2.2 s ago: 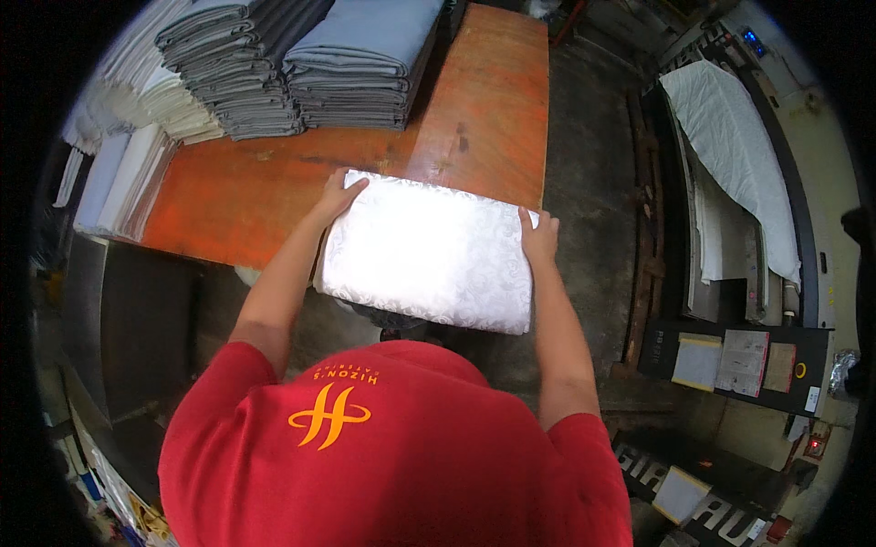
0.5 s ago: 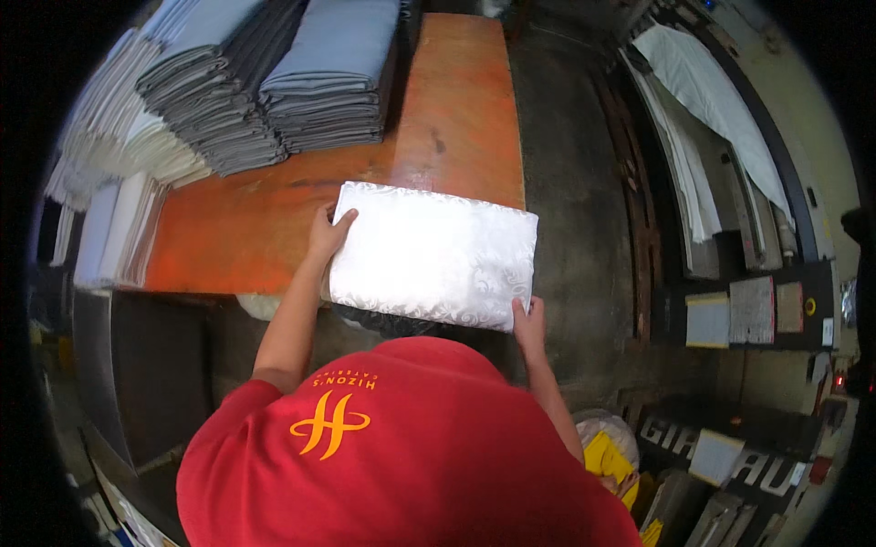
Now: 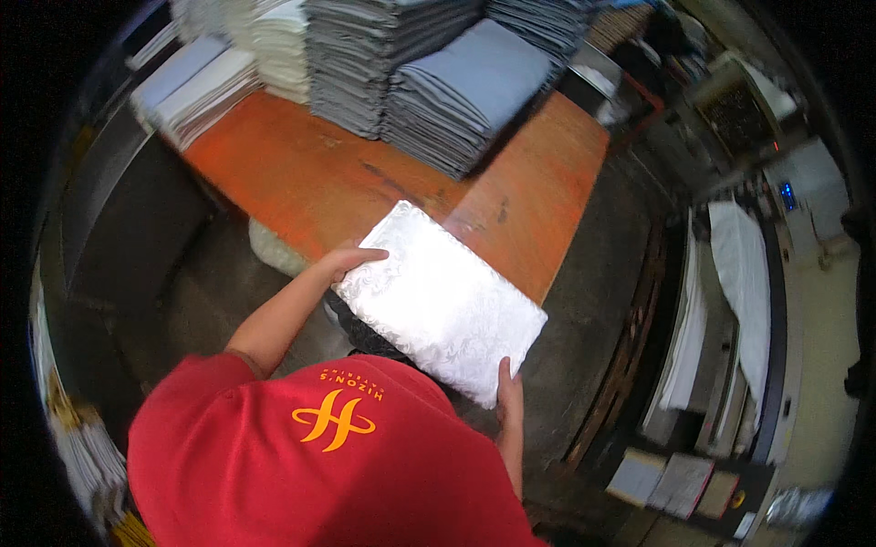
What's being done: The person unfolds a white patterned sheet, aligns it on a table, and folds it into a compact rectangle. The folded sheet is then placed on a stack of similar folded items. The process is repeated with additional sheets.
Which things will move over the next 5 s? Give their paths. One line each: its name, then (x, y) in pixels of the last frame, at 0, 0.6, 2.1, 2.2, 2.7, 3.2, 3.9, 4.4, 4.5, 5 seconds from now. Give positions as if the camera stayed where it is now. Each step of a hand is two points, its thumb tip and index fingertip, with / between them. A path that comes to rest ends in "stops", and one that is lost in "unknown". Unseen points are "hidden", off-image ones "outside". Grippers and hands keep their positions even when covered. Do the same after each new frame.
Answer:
folded white patterned sheet: (441, 301) (403, 284) outside outside outside outside outside hidden hidden hidden
gold satin cloth: hidden hidden hidden hidden hidden hidden (343, 474) (401, 490) hidden hidden
left hand: (389, 254)/(390, 250) (346, 252)/(349, 255) outside (291, 2)/(290, 8) (282, 8)/(269, 18) (276, 25)/(270, 28) (375, 323)/(395, 300) (491, 303)/(493, 274) (509, 292)/(507, 263) (551, 278)/(543, 252)
right hand: (506, 357)/(507, 361) (494, 321)/(502, 321) unknown

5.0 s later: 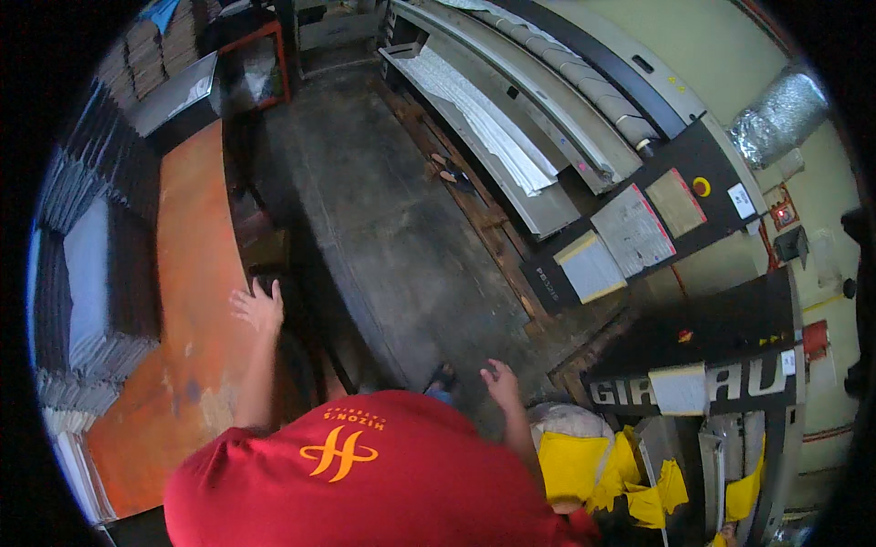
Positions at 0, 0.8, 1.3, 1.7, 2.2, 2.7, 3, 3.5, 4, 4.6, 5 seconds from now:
long white patterned sheet: (482, 120) (482, 120) (479, 110) (488, 105) (468, 135) (449, 177) (466, 206) (528, 305) (465, 290) (388, 308) (387, 337)
left hand: (273, 285)/(248, 280) (394, 242)/(374, 241) (407, 239)/(395, 253) (415, 249)/(404, 243) (451, 254)/(433, 202) (413, 286)/(414, 272) (463, 329)/(475, 307) (458, 471)/(477, 450) (346, 321)/(382, 319) (387, 371)/(406, 346) (401, 458)/(431, 460)
right hand: (481, 372)/(492, 361) (524, 212)/(523, 217) (512, 207)/(518, 208) (488, 190)/(495, 199) (436, 240)/(427, 238) (469, 302)/(461, 291) (474, 364)/(486, 339) (463, 395)/(471, 378) (483, 479)/(484, 459) (534, 428)/(524, 417) (478, 417)/(463, 414)

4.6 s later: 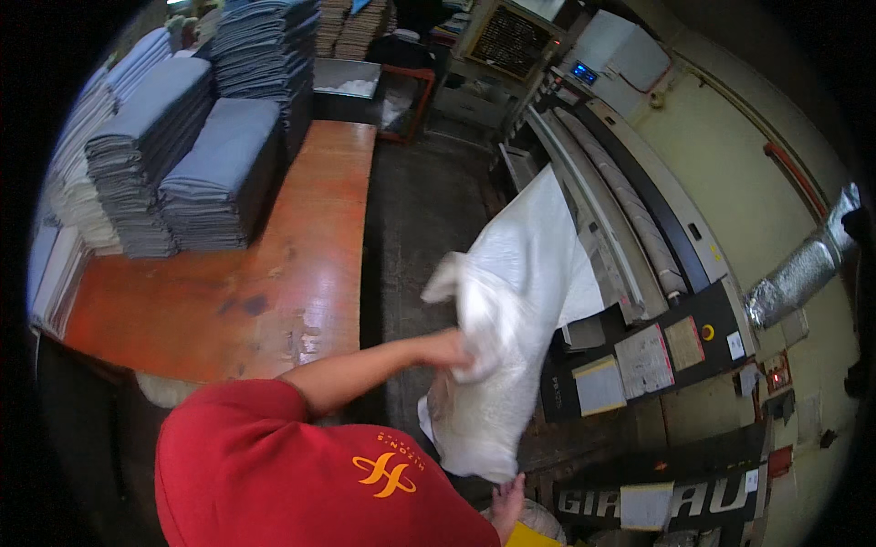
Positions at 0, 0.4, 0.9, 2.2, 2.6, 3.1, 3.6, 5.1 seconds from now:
long white patterned sheet: (504, 315) (517, 319) (521, 319) (525, 380) (521, 352) (520, 310) (498, 291) (478, 345)
left hand: (464, 366)/(483, 356) (438, 439)/(462, 450) (469, 433)/(488, 435) (531, 365)/(530, 365) (520, 410)/(518, 403) (484, 417)/(485, 411) (426, 392)/(427, 389) (506, 439)/(515, 437)
right hand: (530, 476)/(519, 472) (501, 439)/(486, 436) (469, 454)/(467, 454) (570, 546)/(567, 546) outside (496, 436)/(495, 424) (427, 404)/(430, 399) (500, 501)/(500, 500)

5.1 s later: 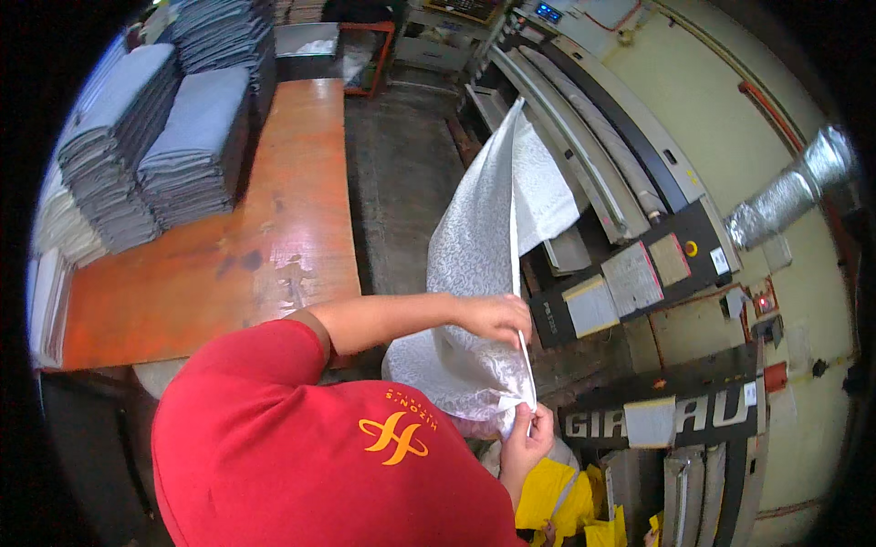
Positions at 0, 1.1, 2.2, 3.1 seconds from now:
long white patterned sheet: (479, 253) (469, 238) (471, 228) (487, 324)
left hand: (517, 345)/(525, 342) (475, 299)/(474, 295) (499, 305)/(506, 299) (542, 439)/(542, 431)
right hand: (523, 406)/(522, 405) (476, 394)/(477, 392) (499, 356)/(500, 358) (541, 464)/(554, 451)

